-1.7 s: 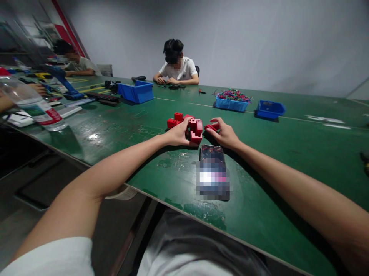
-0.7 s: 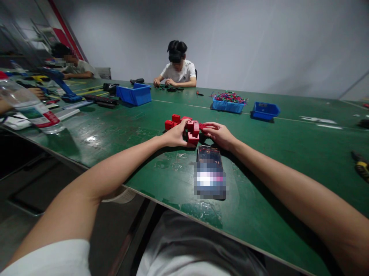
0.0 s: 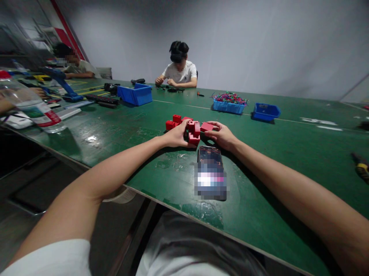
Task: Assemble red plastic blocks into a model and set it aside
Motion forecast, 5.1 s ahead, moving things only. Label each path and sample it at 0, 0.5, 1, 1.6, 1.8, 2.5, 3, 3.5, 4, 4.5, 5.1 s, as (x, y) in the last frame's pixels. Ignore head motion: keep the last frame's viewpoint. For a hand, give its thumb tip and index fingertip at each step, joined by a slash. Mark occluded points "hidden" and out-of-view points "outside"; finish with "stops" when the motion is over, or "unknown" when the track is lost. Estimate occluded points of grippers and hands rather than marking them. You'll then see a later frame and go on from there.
right hand: (204, 133)/(206, 123) (204, 129)/(206, 125) (205, 132)/(210, 126) (205, 128)/(211, 126) (204, 129)/(207, 124) (203, 131)/(207, 123) (217, 114)/(211, 127) (213, 120)/(207, 124) (208, 124)/(208, 120) (209, 122)/(208, 120) (209, 114)/(211, 120)

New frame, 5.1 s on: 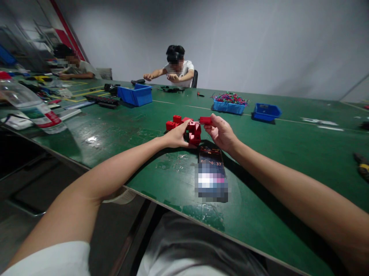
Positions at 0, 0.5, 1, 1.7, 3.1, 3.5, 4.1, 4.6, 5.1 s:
flat red plastic cover: (206, 121) (203, 124) (201, 125) (195, 126) (193, 129) (192, 129) (193, 130) stops
right hand: (210, 114)/(212, 120) (209, 113)/(212, 124) (202, 120)/(208, 123) (200, 128)/(194, 114) (194, 136)/(199, 141) (193, 136)/(194, 138) (193, 139)/(191, 133) (198, 134)/(190, 125) (197, 135)/(188, 126)

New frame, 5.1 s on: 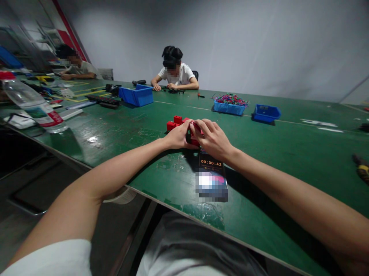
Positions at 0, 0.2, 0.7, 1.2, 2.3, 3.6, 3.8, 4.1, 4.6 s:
right hand: (197, 135)/(188, 126) (197, 136)/(188, 127) (196, 136)/(188, 128) (197, 136)/(189, 127) (196, 136)/(192, 131) (198, 133)/(195, 129) (198, 133)/(195, 131) (200, 127)/(198, 120) (201, 127)/(197, 124)

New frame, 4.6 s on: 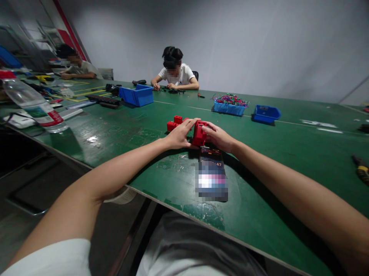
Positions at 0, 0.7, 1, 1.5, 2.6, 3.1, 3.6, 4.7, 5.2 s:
red plastic housing block: (198, 135) (199, 135) (199, 135) (199, 133) (200, 132) (215, 121) (281, 123) (294, 134) (297, 136)
left hand: (198, 149)/(202, 120) (200, 130)/(200, 126) (202, 132)/(200, 132) (202, 134)/(199, 129) (201, 131)/(198, 128) (198, 135)/(197, 122) (187, 126)/(183, 114) (184, 133)/(178, 122) (184, 133)/(178, 123)
right hand: (201, 127)/(197, 124) (202, 129)/(198, 125) (202, 132)/(198, 123) (202, 133)/(195, 126) (200, 136)/(195, 127) (216, 119)/(218, 111) (279, 119)/(289, 117) (303, 130)/(309, 140) (253, 124)/(257, 117)

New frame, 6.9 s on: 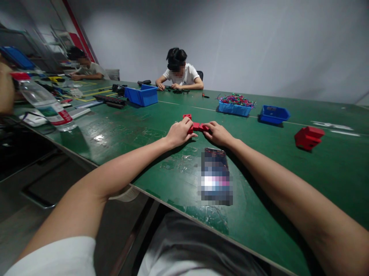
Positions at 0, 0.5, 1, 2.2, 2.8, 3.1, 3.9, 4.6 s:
red plastic housing block: (189, 123) (196, 127) (197, 127) (199, 129) stops
left hand: (197, 136)/(192, 128) (200, 141)/(199, 124) (201, 139)/(195, 117) (201, 144)/(200, 116) (199, 129)/(202, 125) (200, 129)/(202, 124) (199, 128)/(200, 125) (199, 128)/(198, 126)
right hand: (204, 132)/(202, 127) (205, 133)/(206, 125) (210, 121)/(209, 122) (199, 128)/(203, 132) stops

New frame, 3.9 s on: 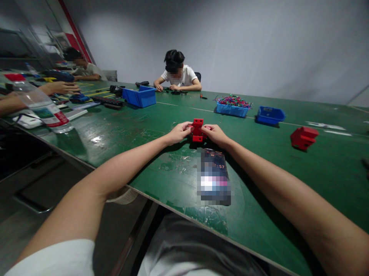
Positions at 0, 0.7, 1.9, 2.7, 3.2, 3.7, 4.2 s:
left hand: (197, 129)/(198, 126) (197, 130)/(196, 127) (192, 130)/(190, 126) stops
right hand: (198, 128)/(203, 134) (199, 129)/(203, 134) (201, 132)/(205, 130) (204, 122)/(203, 123) (202, 128)/(203, 128) (204, 132)/(208, 122) (204, 129)/(207, 123)

